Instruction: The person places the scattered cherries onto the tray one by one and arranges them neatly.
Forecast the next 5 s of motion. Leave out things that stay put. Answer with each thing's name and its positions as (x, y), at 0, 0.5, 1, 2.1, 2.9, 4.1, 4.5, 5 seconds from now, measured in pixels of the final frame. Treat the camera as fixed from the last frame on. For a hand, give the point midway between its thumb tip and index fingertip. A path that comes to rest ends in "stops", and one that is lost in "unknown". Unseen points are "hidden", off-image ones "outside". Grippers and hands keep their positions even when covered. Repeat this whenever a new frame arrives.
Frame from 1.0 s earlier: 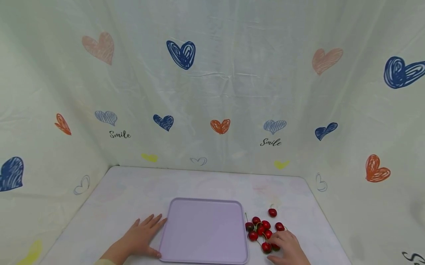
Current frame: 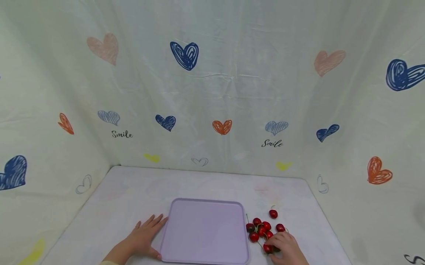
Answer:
red cherry: (268, 249) (264, 249) (242, 236) (198, 219) (183, 211) (177, 212) stops
right hand: (264, 256) (260, 254) (239, 241) (195, 225) (179, 215) stops

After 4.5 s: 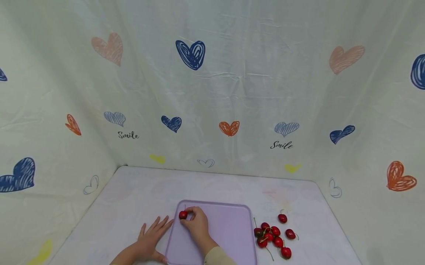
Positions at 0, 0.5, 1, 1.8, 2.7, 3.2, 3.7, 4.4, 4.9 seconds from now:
red cherry: (268, 236) (268, 236) (268, 236) (268, 236) (268, 236) (271, 238) (273, 235) (239, 224) (216, 220)
right hand: (180, 220) (182, 219) (196, 225) (243, 233) (268, 242) (267, 238) (271, 238) (238, 225) (214, 223)

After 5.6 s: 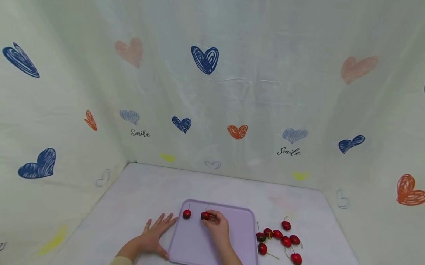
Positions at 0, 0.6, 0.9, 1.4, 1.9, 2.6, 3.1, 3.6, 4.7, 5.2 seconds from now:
red cherry: (262, 249) (262, 249) (262, 249) (262, 249) (262, 249) (262, 249) (262, 249) hidden (264, 250) (252, 239)
right hand: (203, 220) (197, 218) (197, 218) (196, 217) (196, 218) (206, 220) (232, 235) (256, 250) (262, 253) (249, 241)

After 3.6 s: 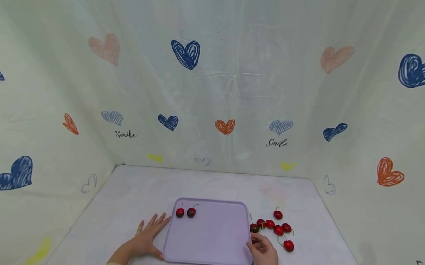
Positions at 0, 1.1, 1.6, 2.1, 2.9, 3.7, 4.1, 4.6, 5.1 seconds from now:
red cherry: hidden (257, 241) (244, 232) (231, 228) (212, 216) (208, 215) stops
right hand: (249, 242) (255, 244) (242, 234) (226, 231) (210, 219) (204, 219) stops

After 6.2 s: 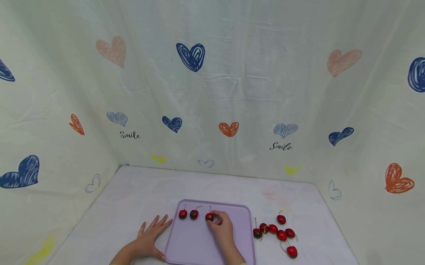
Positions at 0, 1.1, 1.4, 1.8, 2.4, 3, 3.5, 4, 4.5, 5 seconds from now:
red cherry: (258, 233) (258, 233) (258, 233) (258, 232) (259, 232) (249, 228) (234, 222) (228, 219) (225, 218) (224, 219)
right hand: (207, 220) (249, 237) (259, 237) (257, 234) (258, 232) (245, 229) (230, 224) (226, 221) (223, 222) (221, 223)

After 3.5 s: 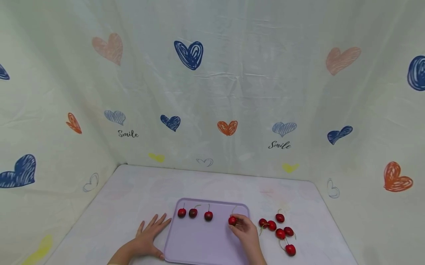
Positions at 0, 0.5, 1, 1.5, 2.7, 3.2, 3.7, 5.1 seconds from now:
red cherry: (232, 221) (227, 218) (224, 217) stops
right hand: (229, 223) (225, 220) (221, 221) (220, 222) (221, 221) (221, 221) (221, 221) (274, 235)

